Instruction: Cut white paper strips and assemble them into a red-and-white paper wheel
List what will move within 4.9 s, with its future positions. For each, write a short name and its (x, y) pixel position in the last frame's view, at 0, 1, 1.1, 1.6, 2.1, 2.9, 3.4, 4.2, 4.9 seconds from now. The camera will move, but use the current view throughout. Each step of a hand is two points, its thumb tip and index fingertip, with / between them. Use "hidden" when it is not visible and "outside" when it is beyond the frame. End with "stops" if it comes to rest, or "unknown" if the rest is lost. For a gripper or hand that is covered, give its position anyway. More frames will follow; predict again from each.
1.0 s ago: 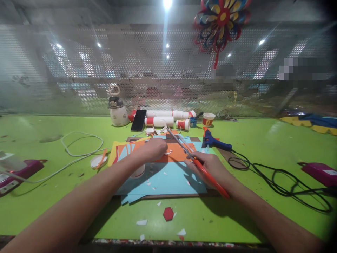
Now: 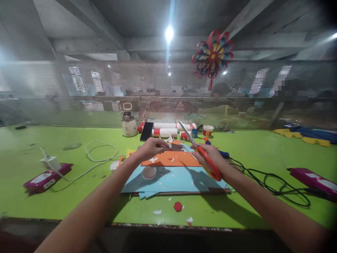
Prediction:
scissors with red and yellow handles: (198, 148) (179, 149) (180, 149) (182, 145) (180, 150) (181, 160) (182, 161) (184, 161) (186, 161)
small white paper strip: (170, 146) (170, 156) (171, 156) (171, 147) (158, 141) (154, 141) (153, 138) (152, 137) hidden
left hand: (169, 149)/(170, 150) (170, 154)/(171, 154) (170, 155)/(171, 154) (173, 151)/(173, 152) (160, 141)/(158, 142) (153, 138)/(152, 140) (153, 135)/(152, 138) (155, 136)/(153, 138) (178, 166)/(175, 161)
right hand: (191, 154)/(190, 152) (172, 154)/(168, 149) (172, 155)/(168, 149) (174, 150)/(173, 142) (173, 149)/(174, 154) (174, 162)/(179, 167) (176, 163)/(177, 169) (178, 162)/(178, 165) (179, 163)/(177, 164)

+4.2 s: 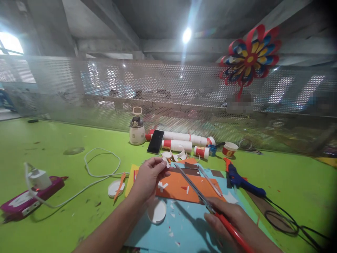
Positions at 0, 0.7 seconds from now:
scissors with red and yellow handles: (212, 209) (221, 219)
left hand: (170, 162)/(167, 163) (207, 227)/(202, 217)
right hand: (204, 213)/(200, 210) (208, 219)/(203, 220)

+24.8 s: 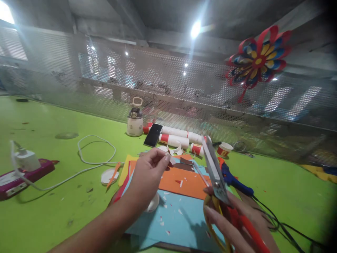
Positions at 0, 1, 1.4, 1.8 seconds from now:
scissors with red and yellow handles: (224, 203) (228, 197) (232, 198) (231, 193)
small white paper strip: (172, 160) hidden hidden (197, 188)
left hand: (173, 156)/(174, 164) (200, 217)/(223, 211) (202, 209)/(213, 204) (199, 188)/(198, 193)
right hand: (206, 209)/(204, 192) (210, 199)/(207, 183) (213, 202)/(212, 188) (215, 195)/(214, 180)

